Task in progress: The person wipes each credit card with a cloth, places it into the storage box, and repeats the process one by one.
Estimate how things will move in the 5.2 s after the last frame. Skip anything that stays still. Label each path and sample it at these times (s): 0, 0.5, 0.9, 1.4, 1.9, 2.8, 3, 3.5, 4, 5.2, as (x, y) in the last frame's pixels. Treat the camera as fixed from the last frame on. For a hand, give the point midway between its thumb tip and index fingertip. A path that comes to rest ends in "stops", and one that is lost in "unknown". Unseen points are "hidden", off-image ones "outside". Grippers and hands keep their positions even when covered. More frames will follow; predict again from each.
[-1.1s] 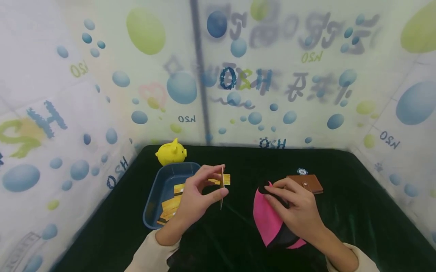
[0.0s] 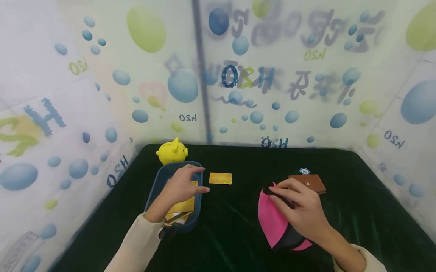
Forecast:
gold credit card: (221, 178) (221, 178) (221, 179) (222, 178) (221, 177) (231, 177) (238, 179) (247, 184) (250, 184) (258, 190)
left hand: (203, 179) (219, 174) (219, 175) (217, 180) (215, 178) (226, 171) (231, 171) (240, 175) (247, 178) (255, 189)

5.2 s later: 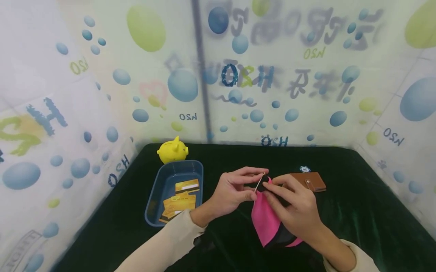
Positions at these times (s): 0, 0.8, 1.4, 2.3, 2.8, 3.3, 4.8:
gold credit card: (259, 184) (258, 186) (251, 182) (246, 170) (255, 164) (260, 173) (259, 192)
left hand: (256, 186) (256, 187) (245, 178) (232, 164) (235, 163) (247, 172) (259, 193)

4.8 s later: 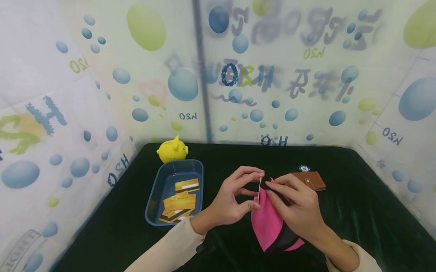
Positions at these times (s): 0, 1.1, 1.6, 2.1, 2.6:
gold credit card: (260, 190) (252, 196) (241, 190) (198, 169) (185, 182)
pink and black cloth: (271, 221) (271, 218) (277, 208) (283, 203) (293, 207)
left hand: (261, 191) (245, 200) (226, 192) (188, 174) (178, 185)
right hand: (265, 189) (263, 187) (267, 183) (281, 176) (298, 179)

